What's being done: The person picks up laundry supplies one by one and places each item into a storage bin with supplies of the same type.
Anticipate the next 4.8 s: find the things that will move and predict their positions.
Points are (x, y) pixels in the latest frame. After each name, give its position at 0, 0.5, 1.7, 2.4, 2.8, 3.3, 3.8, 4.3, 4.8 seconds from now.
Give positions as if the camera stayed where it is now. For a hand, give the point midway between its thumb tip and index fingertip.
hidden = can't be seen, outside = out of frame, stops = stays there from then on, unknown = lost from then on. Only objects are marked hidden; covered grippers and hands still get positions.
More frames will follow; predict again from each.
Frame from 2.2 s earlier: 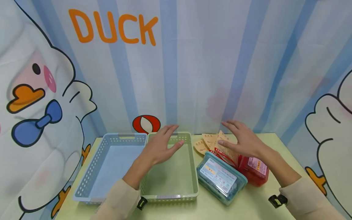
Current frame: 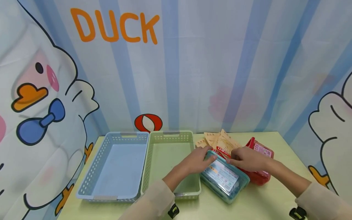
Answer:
teal plastic laundry pod box: (224, 177) (224, 178) (224, 179) (223, 184) (226, 184) (226, 184) (227, 172) (227, 150) (224, 141)
left hand: (212, 148) (211, 150) (209, 149) (203, 161) (205, 157) (205, 157) (206, 148) (202, 134) (197, 128)
right hand: (225, 159) (225, 163) (224, 164) (225, 176) (232, 166) (242, 176) (243, 168) (243, 139) (242, 131)

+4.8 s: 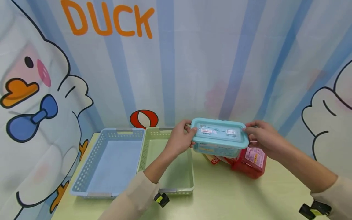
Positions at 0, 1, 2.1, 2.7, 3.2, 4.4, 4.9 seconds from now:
teal plastic laundry pod box: (219, 137) (196, 128) (167, 124) (150, 122) (137, 120) (120, 128) (118, 133)
left hand: (194, 124) (174, 115) (146, 112) (130, 110) (117, 109) (101, 117) (98, 123)
right hand: (237, 126) (218, 123) (193, 118) (177, 115) (164, 113) (146, 118) (141, 117)

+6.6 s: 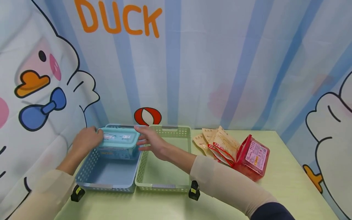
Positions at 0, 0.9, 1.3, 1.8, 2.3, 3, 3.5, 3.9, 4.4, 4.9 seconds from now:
left hand: (103, 129) (107, 138) (107, 138) (107, 139) (106, 139) (107, 139) (107, 138) (107, 138) (126, 128) (145, 123)
right hand: (139, 126) (141, 134) (140, 139) (141, 146) (141, 147) (141, 148) (141, 147) (141, 145) (145, 142) (157, 140)

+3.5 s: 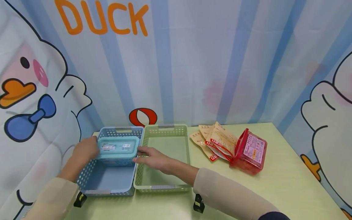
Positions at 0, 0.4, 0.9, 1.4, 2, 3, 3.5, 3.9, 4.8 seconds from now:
left hand: (102, 142) (102, 142) (121, 131) (140, 124) (150, 125) (164, 132) (169, 130) (174, 126) (199, 126)
right hand: (137, 150) (137, 148) (141, 145) (153, 141) (165, 142) (186, 137) (193, 124) (198, 116) (212, 110)

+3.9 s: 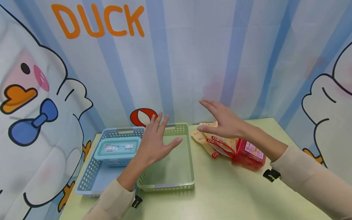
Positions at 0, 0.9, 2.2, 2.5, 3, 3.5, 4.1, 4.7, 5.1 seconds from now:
red plastic laundry pod box: (250, 152) (250, 152) (250, 152) (250, 152) (254, 148) (253, 147) (253, 148) (254, 147) (257, 146)
left hand: (174, 125) (199, 124) (223, 143) (226, 148) (229, 153) (231, 152) (232, 152) (235, 151) (242, 153)
right hand: (197, 114) (212, 107) (231, 110) (233, 113) (240, 118) (242, 126) (241, 127) (241, 125) (246, 124)

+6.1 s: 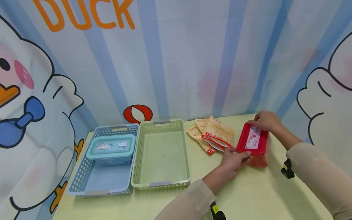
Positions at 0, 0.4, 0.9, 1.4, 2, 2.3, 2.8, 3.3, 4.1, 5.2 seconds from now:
red plastic laundry pod box: (254, 144) (253, 144) (252, 141) (250, 138) (239, 129) (229, 126) (217, 126) (205, 126) (185, 128) (158, 133)
left hand: (237, 146) (237, 148) (233, 146) (229, 138) (216, 130) (206, 126) (192, 123) (179, 122) (162, 120) (138, 125)
right hand: (246, 122) (245, 123) (248, 120) (249, 118) (242, 110) (236, 109) (225, 107) (217, 110) (205, 116) (181, 123)

